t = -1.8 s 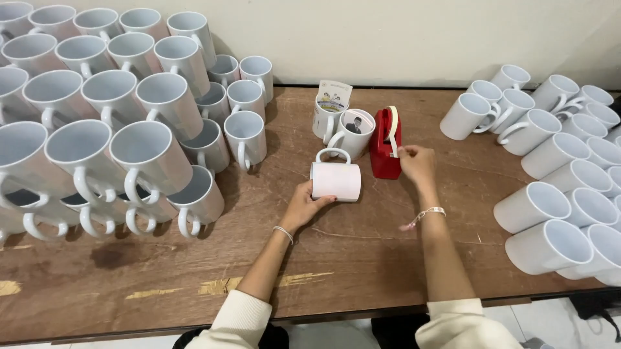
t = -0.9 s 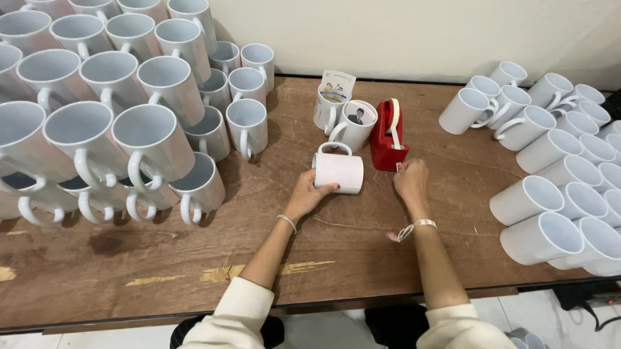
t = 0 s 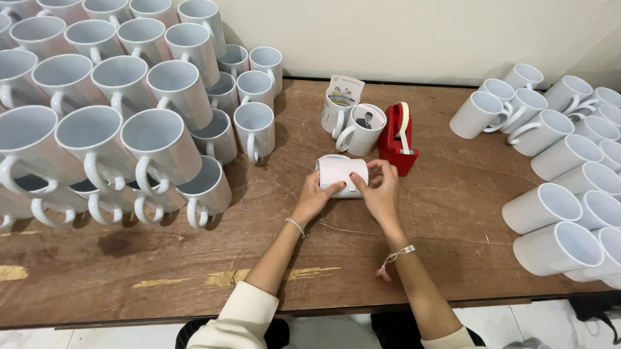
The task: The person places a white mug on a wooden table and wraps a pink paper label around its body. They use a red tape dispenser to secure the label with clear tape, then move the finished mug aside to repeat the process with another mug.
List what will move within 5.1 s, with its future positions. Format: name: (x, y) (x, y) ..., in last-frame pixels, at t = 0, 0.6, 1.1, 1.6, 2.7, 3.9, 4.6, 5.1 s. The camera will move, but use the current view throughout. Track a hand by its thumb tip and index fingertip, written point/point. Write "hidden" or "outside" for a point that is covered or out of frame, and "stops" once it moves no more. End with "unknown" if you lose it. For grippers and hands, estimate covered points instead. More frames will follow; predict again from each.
white mug: (343, 177) (342, 180) (345, 191) (323, 170) (331, 192) (340, 188) stops
pink paper label: (343, 173) (344, 179) (347, 193) hidden hidden hidden hidden hidden
pink paper label with cartoon print: (345, 91) (345, 91) (345, 91) (345, 91) (332, 166) (340, 179) stops
left hand: (347, 184)/(341, 176) (347, 192)/(338, 181) (320, 153)/(349, 176) (315, 156)/(321, 164) (326, 170)/(330, 193) (341, 188)/(333, 166) stops
right hand: (351, 176)/(368, 168) (350, 217)/(370, 169) (350, 164)/(349, 160) (340, 187)/(334, 178) (333, 178)/(330, 176) (346, 205)/(350, 160) stops

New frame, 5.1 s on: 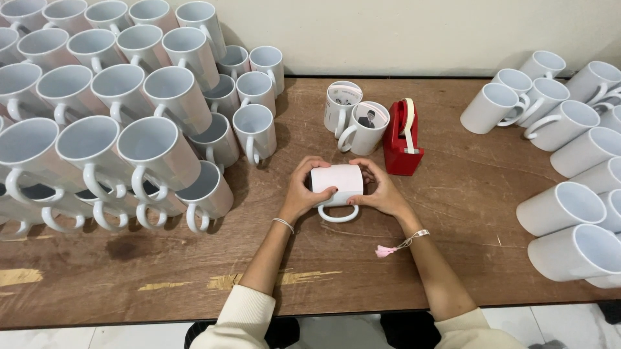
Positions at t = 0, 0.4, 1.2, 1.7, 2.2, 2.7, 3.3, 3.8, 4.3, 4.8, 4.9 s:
piece of clear tape: hidden hidden hidden (418, 166) (340, 165) (337, 170) hidden hidden hidden hidden hidden
left hand: (337, 189)/(327, 167) (337, 187)/(326, 166) (337, 189)/(326, 166) (338, 192)/(328, 168) (339, 200)/(328, 173) (339, 200)/(330, 173) (340, 202)/(330, 174) (337, 195)/(326, 169) (337, 188)/(326, 165) stops
right hand: (345, 204)/(350, 159) (358, 176)/(350, 161) (410, 143)/(415, 143) (415, 170)/(415, 167) (340, 163)/(339, 160) (336, 168)/(346, 151) (335, 170)/(338, 158) (348, 184)/(358, 154) (405, 145)/(407, 145) (411, 158)/(412, 159) (410, 161)/(412, 163)

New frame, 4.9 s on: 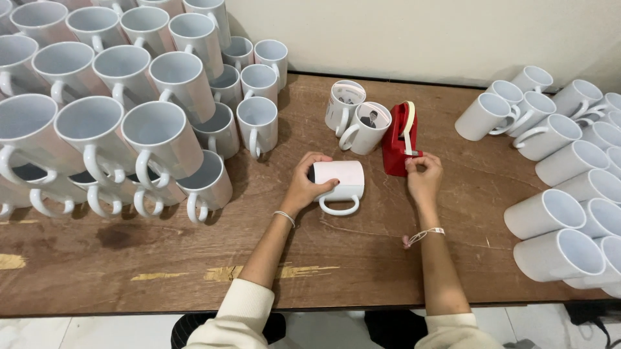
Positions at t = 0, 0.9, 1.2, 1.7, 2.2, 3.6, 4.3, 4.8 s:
white mug: (339, 183) (339, 183) (338, 184) (339, 188) (341, 176) (259, 187) hidden hidden
white mug: (482, 116) (482, 116) (482, 116) (482, 116) (482, 116) (482, 116) (510, 122) (488, 112)
left hand: (338, 182)/(330, 160) (337, 183)/(328, 160) (338, 183)/(329, 160) (338, 192)/(331, 166) (341, 182)/(320, 148) (288, 153)/(265, 129) (524, 141)/(523, 128) (501, 125)/(499, 123)
right hand: (409, 162)/(410, 164) (346, 179)/(357, 166) (341, 177)/(345, 160) (342, 208)/(351, 163) (332, 216)/(335, 208) (292, 204)/(294, 187) (505, 155)/(520, 157) (484, 136)/(517, 136)

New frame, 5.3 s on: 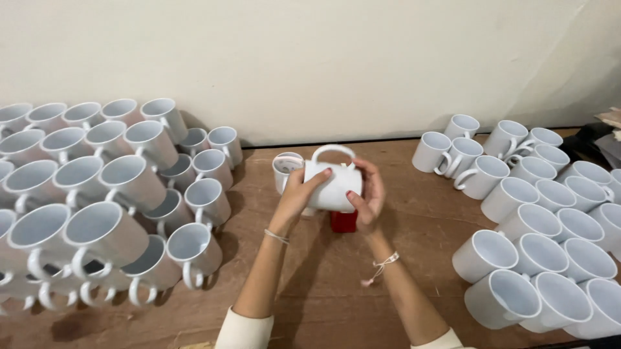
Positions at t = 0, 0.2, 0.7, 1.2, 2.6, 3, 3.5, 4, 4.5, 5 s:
white mug: (333, 185) (284, 230) (284, 259) (282, 259) (273, 254) (270, 254) (270, 254) (272, 254) stops
pink paper label with portrait print: (310, 197) (310, 197) (310, 197) (304, 191) (277, 252) (274, 255) (273, 255) (276, 255) stops
left hand: (333, 171)/(327, 173) (280, 207)/(278, 215) (277, 241)/(278, 248) (274, 239)/(276, 246) (268, 253)/(241, 247) (275, 275)/(268, 239) (275, 278)/(269, 241) (280, 278)/(272, 242) (280, 282)/(274, 248) (280, 283)/(274, 248)
right hand: (346, 195)/(355, 161) (282, 215)/(287, 201) (295, 214)/(298, 213) (309, 190)/(311, 189) (287, 243)/(288, 232) (307, 233)/(295, 228) (306, 242)/(296, 246) (304, 242)/(296, 248) (342, 221)/(341, 220) (343, 235)/(343, 234)

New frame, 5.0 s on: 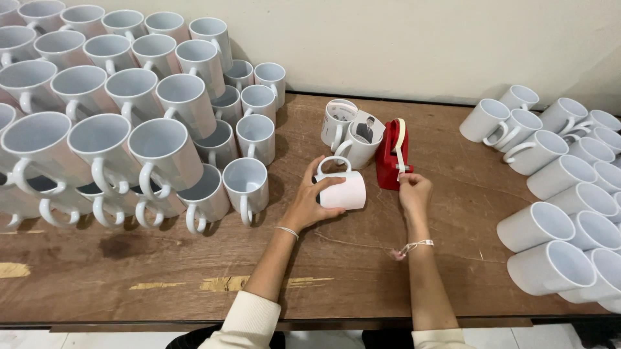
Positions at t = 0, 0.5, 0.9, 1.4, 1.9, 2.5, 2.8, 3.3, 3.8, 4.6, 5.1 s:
pink paper label with portrait print: (343, 191) (343, 191) (340, 193) (341, 194) (342, 189) (341, 185) (342, 186) (345, 185) (343, 186) (336, 179) (335, 180)
piece of clear tape: (401, 174) (357, 176) (347, 178) hidden hidden hidden hidden hidden hidden hidden hidden
piece of clear tape: hidden hidden hidden hidden hidden hidden hidden hidden (402, 177) (370, 173) (350, 193)
left hand: (345, 214)/(344, 180) (345, 214)/(344, 180) (344, 212)/(343, 180) (344, 215)/(343, 180) (345, 212)/(341, 177) (344, 205)/(325, 208) (344, 206)/(326, 206) (346, 204)/(331, 204) (343, 205)/(328, 204) (341, 183)/(330, 186) (340, 186)/(331, 187)
right hand: (401, 178)/(400, 176) (358, 177)/(358, 175) (348, 177)/(350, 175) (342, 172)/(364, 161) (344, 198)/(356, 170) (344, 202)/(355, 166) (412, 167)/(416, 161) (404, 165)/(406, 162) (400, 176)/(400, 175) (371, 179)/(371, 173) (350, 189)/(360, 187)

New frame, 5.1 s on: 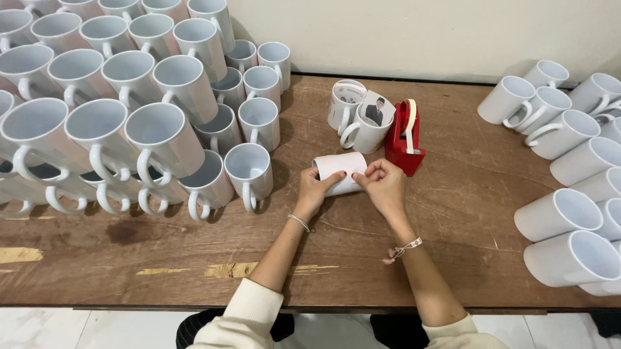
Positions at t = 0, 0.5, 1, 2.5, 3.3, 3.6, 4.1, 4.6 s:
white mug: (341, 174) (340, 179) (340, 180) (341, 182) (342, 191) stops
pink paper label: hidden (346, 93) (346, 93) (346, 93) (347, 92) (374, 113) (342, 175) (348, 178)
left hand: (345, 173)/(336, 174) (344, 178)/(336, 177) (342, 184)/(330, 181) (339, 173)/(339, 174) (331, 192)/(327, 193) (336, 189)/(334, 189) (332, 176)/(332, 178) (341, 173)/(328, 153)
right hand: (356, 177)/(366, 175) (347, 174)/(352, 164) (340, 211)/(352, 154) (348, 149)/(350, 150) (360, 90)/(360, 88) (368, 121)/(362, 117) (345, 184)/(344, 173) (354, 189)/(358, 170)

